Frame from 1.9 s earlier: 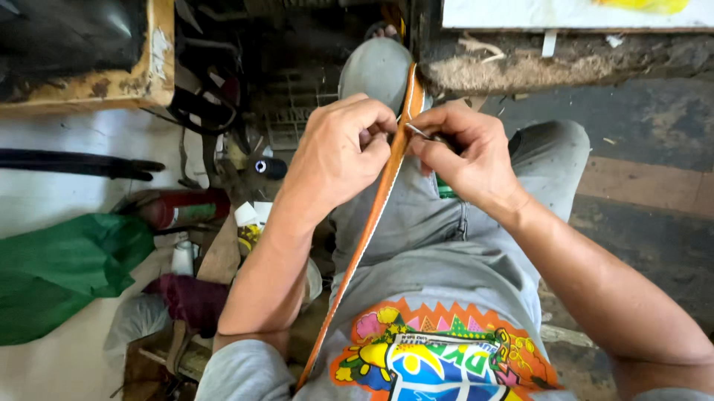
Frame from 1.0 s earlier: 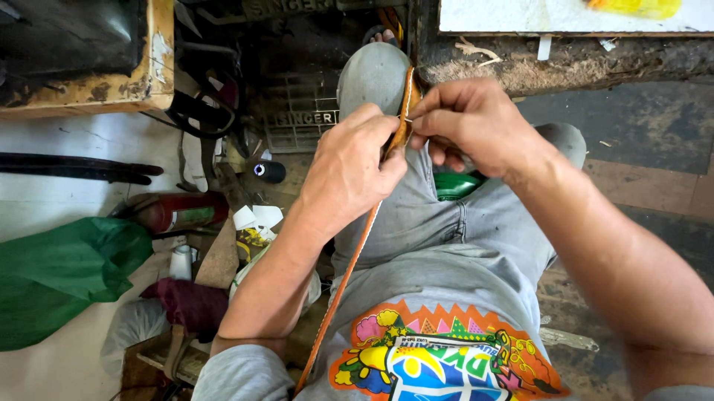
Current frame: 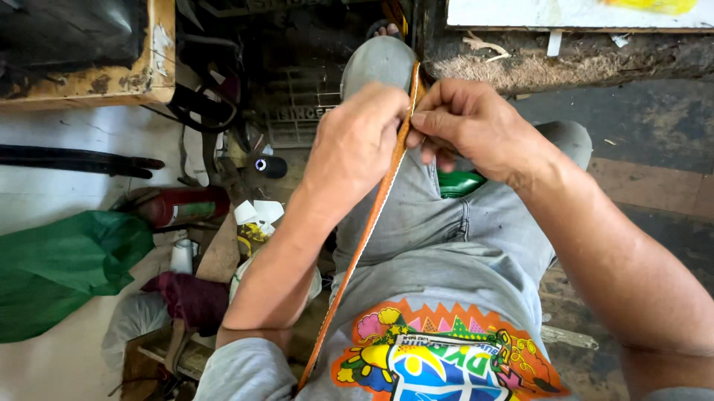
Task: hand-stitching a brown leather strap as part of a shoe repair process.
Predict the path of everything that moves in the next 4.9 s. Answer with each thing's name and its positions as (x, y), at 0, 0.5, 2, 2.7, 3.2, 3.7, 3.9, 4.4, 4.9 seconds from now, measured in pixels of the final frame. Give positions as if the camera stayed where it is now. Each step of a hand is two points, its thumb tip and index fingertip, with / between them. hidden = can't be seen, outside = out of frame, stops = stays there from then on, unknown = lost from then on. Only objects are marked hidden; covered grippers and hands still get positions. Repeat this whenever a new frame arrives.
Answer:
sewing needle with white thread: hidden hidden (409, 122) (410, 121) (410, 121) (395, 126) (389, 128) (397, 112) (403, 123)
left hand: (394, 116)/(404, 123) (394, 124)/(402, 115) (399, 154)/(405, 136) (398, 155)/(403, 135) (398, 153)/(403, 131) (400, 153)/(400, 132) (384, 147)/(380, 137) (384, 118)/(397, 113) (396, 122)/(409, 107)
right hand: (415, 118)/(414, 119) (400, 144)/(401, 132) (425, 129)/(415, 132) (420, 126)/(412, 125) (420, 127)/(411, 126) (410, 124)/(409, 118) (424, 136)/(423, 114) (411, 123)/(419, 128) (414, 120)/(416, 110)

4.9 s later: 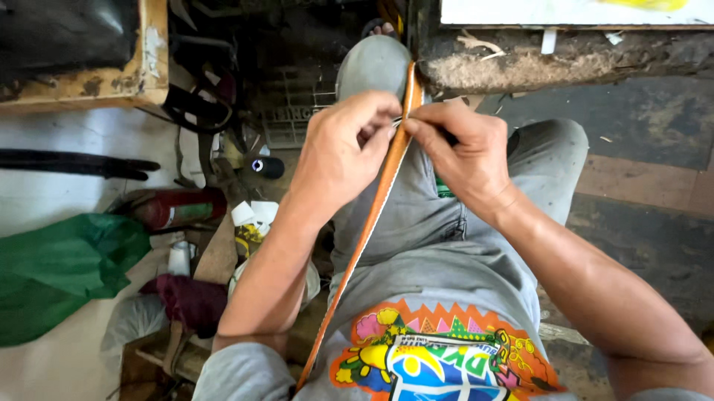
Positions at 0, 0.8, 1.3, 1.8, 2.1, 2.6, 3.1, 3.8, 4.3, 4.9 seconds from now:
brown leather strap with white stitching: (374, 216) (370, 221) (365, 220) (363, 222) (361, 224) (361, 225) (363, 224) (368, 220) stops
sewing needle with white thread: (397, 121) (406, 136) (408, 131) (403, 133) (402, 134) (402, 129) (400, 128) (372, 139) (393, 125) (386, 135)
small metal stitching awl: (444, 134) hidden hidden hidden hidden hidden hidden hidden hidden (413, 152)
left hand: (390, 121)/(403, 106) (392, 166)/(390, 127) (386, 164)/(390, 126) (386, 166)/(390, 128) (384, 166)/(388, 129) (382, 165)/(388, 129) (384, 166)/(389, 131) (361, 156)/(372, 158) (380, 135)/(394, 143) (389, 155)/(389, 131)
right hand: (408, 118)/(411, 108) (412, 146)/(405, 134) (414, 144)/(405, 131) (412, 145)/(403, 133) (407, 144)/(402, 132) (408, 140)/(402, 129) (407, 133)/(399, 132) (408, 130)/(403, 137) (408, 127)/(407, 130) (403, 161)/(399, 147)

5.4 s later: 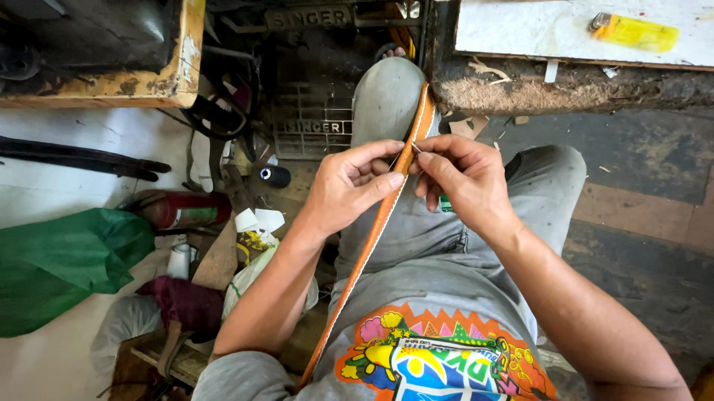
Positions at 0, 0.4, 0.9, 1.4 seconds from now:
sewing needle with white thread: (416, 148) (409, 147) (399, 145) (402, 148)
left hand: (400, 179)/(401, 147) (404, 181)/(405, 146) (395, 150)/(399, 145) (399, 150)/(411, 142)
right hand: (422, 159)/(413, 148) (421, 146)/(417, 136) stops

